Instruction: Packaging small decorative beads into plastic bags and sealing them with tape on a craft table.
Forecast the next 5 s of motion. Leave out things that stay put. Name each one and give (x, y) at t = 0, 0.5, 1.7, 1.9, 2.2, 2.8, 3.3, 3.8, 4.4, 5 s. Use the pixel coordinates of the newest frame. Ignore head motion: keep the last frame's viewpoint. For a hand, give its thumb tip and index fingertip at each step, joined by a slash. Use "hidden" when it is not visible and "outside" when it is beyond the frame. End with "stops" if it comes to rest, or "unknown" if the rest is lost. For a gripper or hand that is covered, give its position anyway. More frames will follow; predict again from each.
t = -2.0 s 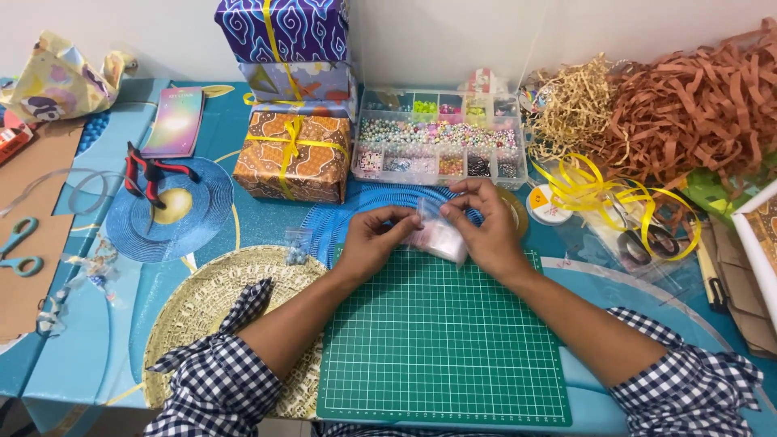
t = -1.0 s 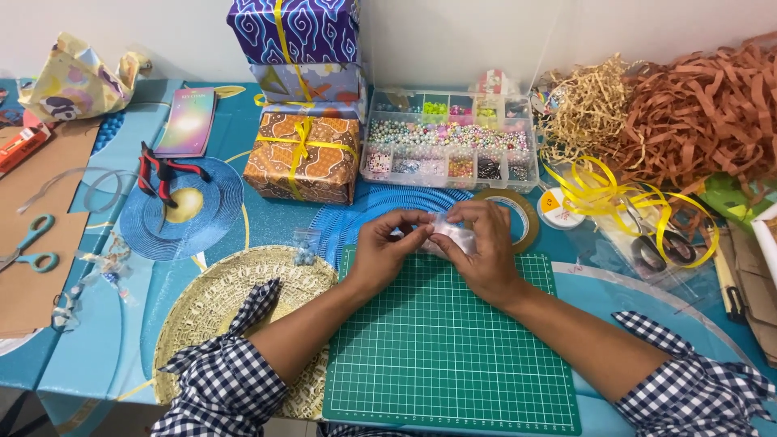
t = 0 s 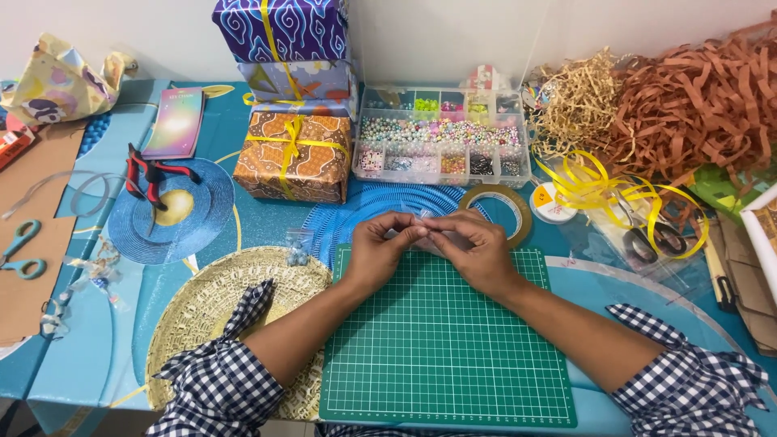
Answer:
single small clear zip bag: (425, 221) (426, 221) (430, 216) (431, 214) (431, 212) (439, 210) (430, 219) (428, 220) (426, 220) (426, 228)
left hand: (434, 230)/(428, 224) (429, 227)/(425, 227) (430, 229)/(427, 219) (432, 226)/(428, 217) (426, 220)/(426, 214) (426, 223)/(431, 213) (427, 229)/(423, 216) (428, 227)/(423, 223) (424, 233)/(418, 235) (432, 228)/(434, 208)

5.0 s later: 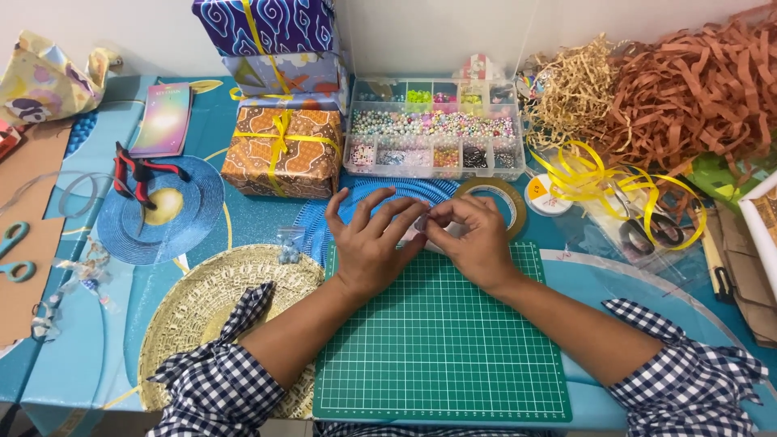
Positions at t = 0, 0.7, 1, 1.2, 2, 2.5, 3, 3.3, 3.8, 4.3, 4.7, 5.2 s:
single small clear zip bag: (418, 223) (413, 221) (408, 223) (409, 224) (399, 182) stops
lime green bead: hidden hidden hidden hidden hidden hidden hidden hidden hidden (393, 133) (395, 160) hidden
left hand: (424, 224)/(425, 204) (424, 225)/(417, 204) (422, 226)/(414, 204) (421, 229)/(416, 209) (414, 183)/(398, 166) (421, 185)/(403, 167) (420, 184)/(401, 165) (420, 184)/(402, 166) (419, 184)/(401, 167) (417, 182)/(398, 165) stops
right hand: (423, 222)/(429, 218) (427, 220)/(430, 213) (443, 219)/(415, 219) (433, 229)/(411, 228) (427, 82)/(423, 83) (418, 102)/(414, 105) (413, 100)/(413, 105) (413, 104)/(415, 107) (415, 107)/(413, 104) (396, 132)/(389, 127) (395, 161)/(388, 154) (398, 162)/(387, 151)

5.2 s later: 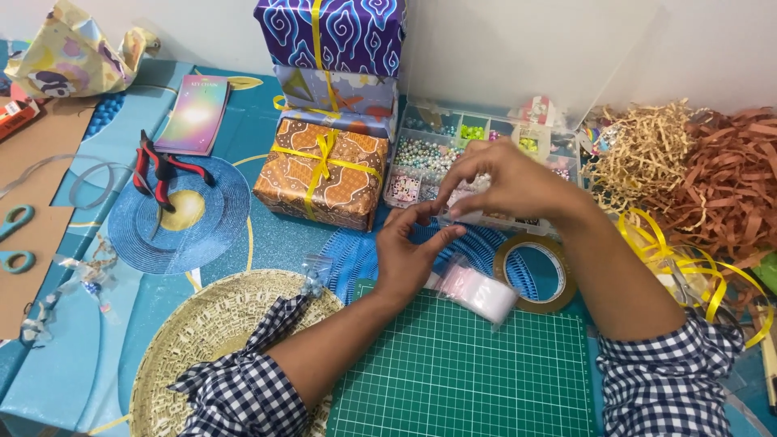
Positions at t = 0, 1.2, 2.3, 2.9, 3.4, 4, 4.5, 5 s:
lime green bead: hidden hidden hidden (458, 153) (442, 197) (449, 200) (448, 211) (446, 208)
right hand: (449, 212)/(438, 197) (469, 135)/(463, 141) (460, 137)/(462, 131) (457, 159)/(453, 150) (442, 200)/(437, 195) (453, 201)/(447, 196) (451, 209)/(448, 207) (453, 208)/(449, 203)

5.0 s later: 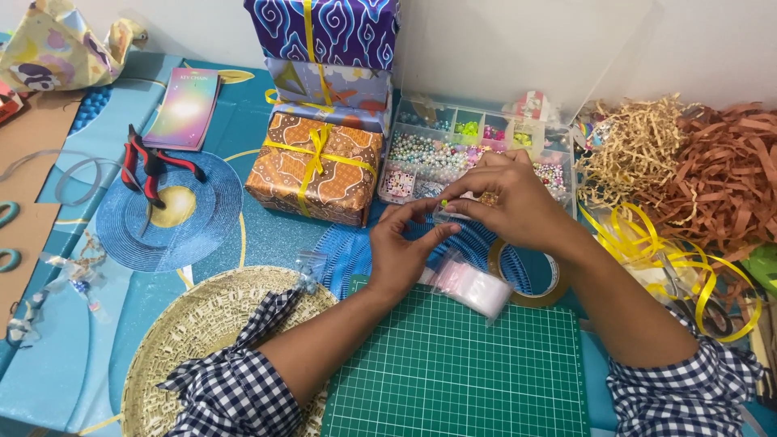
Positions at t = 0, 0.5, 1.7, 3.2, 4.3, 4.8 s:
lime green bead: hidden hidden hidden (458, 177) hidden (439, 220)
right hand: (450, 203)/(447, 198) (472, 174)/(464, 167) (473, 133)/(466, 141) (457, 175)/(453, 165) (444, 209)/(439, 207) (449, 213)/(443, 207)

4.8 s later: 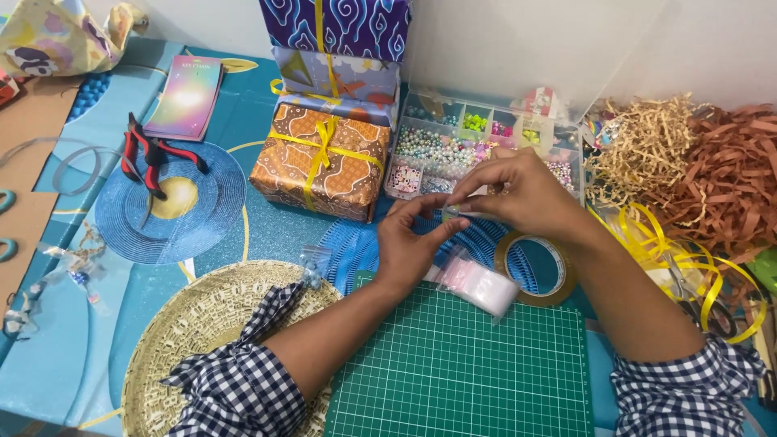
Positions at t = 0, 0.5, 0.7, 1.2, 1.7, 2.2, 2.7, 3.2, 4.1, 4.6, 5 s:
single small clear zip bag: (450, 216) (449, 213) (448, 214) (447, 214) (447, 213) (450, 211) (447, 213) (451, 232) (460, 239) (466, 236) (474, 210)
left hand: (468, 225)/(448, 200) (466, 223)/(445, 198) (463, 221)/(447, 198) (461, 222)/(446, 198) (462, 222)/(447, 198) (466, 223)/(446, 199) (437, 198)/(450, 192) (455, 216)/(451, 203) (462, 226)/(455, 229) (463, 229)/(454, 232) (471, 202)/(457, 202)
right hand: (457, 209)/(452, 203) (494, 125)/(496, 122) (481, 120)/(482, 122) (474, 130)/(477, 129) (475, 116)/(484, 118) (460, 195)/(460, 191) (463, 215)/(455, 187) (465, 221)/(469, 215) (465, 227)/(471, 229) (473, 219)/(477, 225) (495, 215)/(485, 212)

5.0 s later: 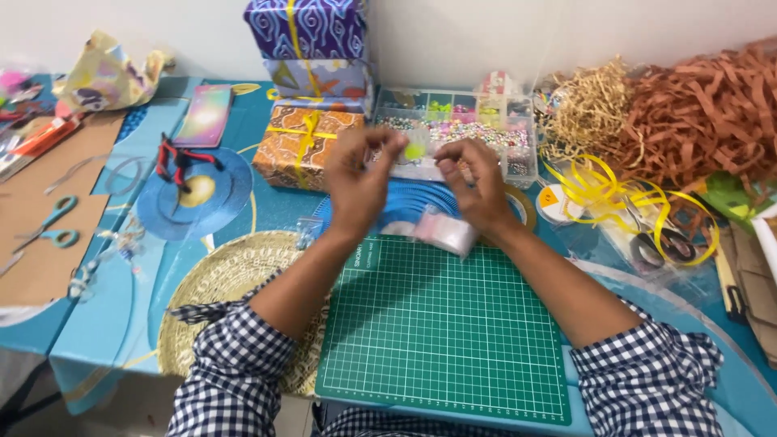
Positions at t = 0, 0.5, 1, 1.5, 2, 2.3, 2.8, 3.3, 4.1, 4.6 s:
pack of small clear zip bags: (444, 232) (444, 232) (444, 232) (444, 208) (446, 195) (444, 198) (431, 220) (438, 233) stops
single small clear zip bag: (413, 146) (307, 228) (319, 228) (330, 228) stops
left hand: (409, 139)/(399, 142) (308, 213)/(310, 206) (395, 221)/(394, 209) (415, 206)/(424, 196) (418, 205)/(415, 192) (421, 203)/(420, 189) (412, 221)/(407, 218) (405, 218)/(406, 211) (403, 205)/(404, 205) (405, 228)/(408, 204)
right hand: (441, 159)/(436, 160) (434, 161)/(437, 170) (455, 270)/(466, 218) (462, 230)/(462, 196) (458, 213)/(464, 182) (456, 213)/(461, 183) (445, 242)/(445, 208) (453, 251)/(458, 226) (440, 249)/(443, 217) (440, 248)/(445, 220)

